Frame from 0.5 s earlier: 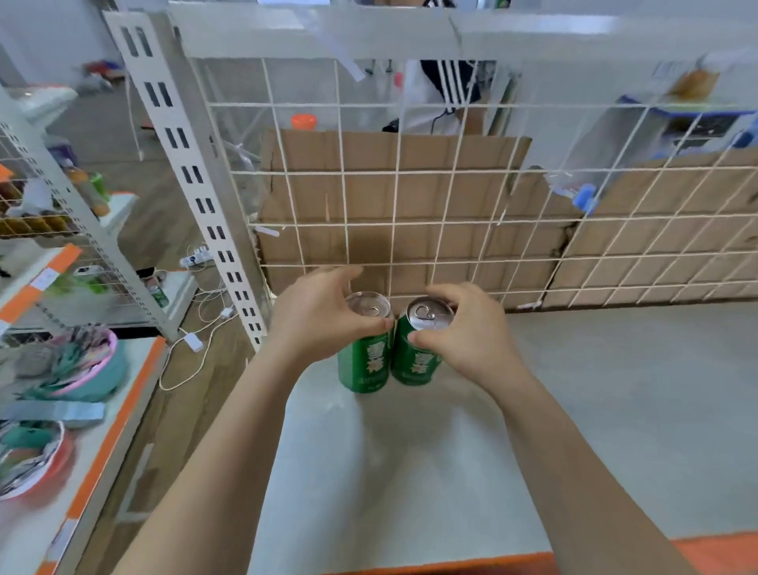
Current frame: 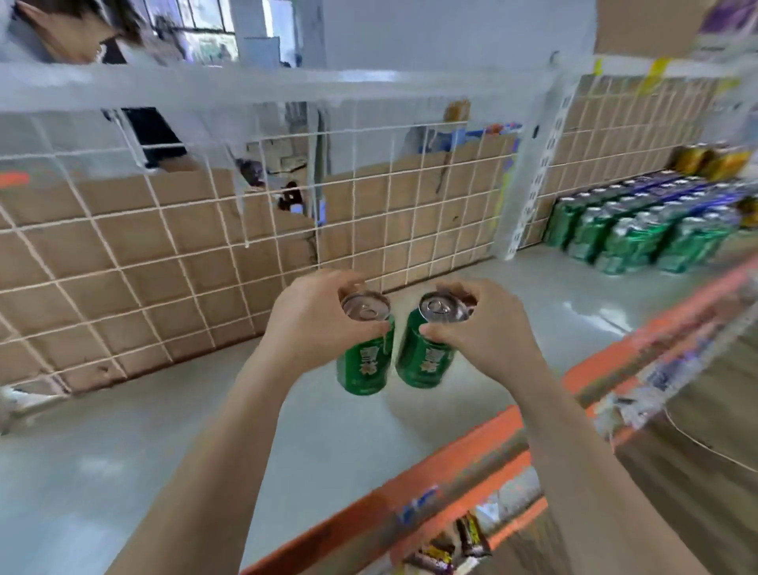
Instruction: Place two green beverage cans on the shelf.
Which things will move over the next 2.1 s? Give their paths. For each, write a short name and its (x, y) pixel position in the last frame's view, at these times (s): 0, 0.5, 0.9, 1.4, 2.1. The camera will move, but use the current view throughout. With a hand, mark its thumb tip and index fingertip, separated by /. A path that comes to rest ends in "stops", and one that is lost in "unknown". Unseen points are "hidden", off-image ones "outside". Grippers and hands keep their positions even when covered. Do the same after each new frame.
green soda can: (365, 345) (669, 334) (707, 281) (685, 250) (677, 252)
green soda can: (430, 341) (741, 345) (757, 284) (710, 244) (687, 247)
left hand: (394, 325)/(370, 273) (695, 319)/(661, 274) (742, 264)/(701, 236) (707, 239)/(674, 227) (680, 241)/(658, 219)
right hand: (421, 332)/(429, 298) (723, 324)/(724, 292) (746, 269)/(743, 245) (706, 238)/(691, 222) (687, 242)/(660, 224)

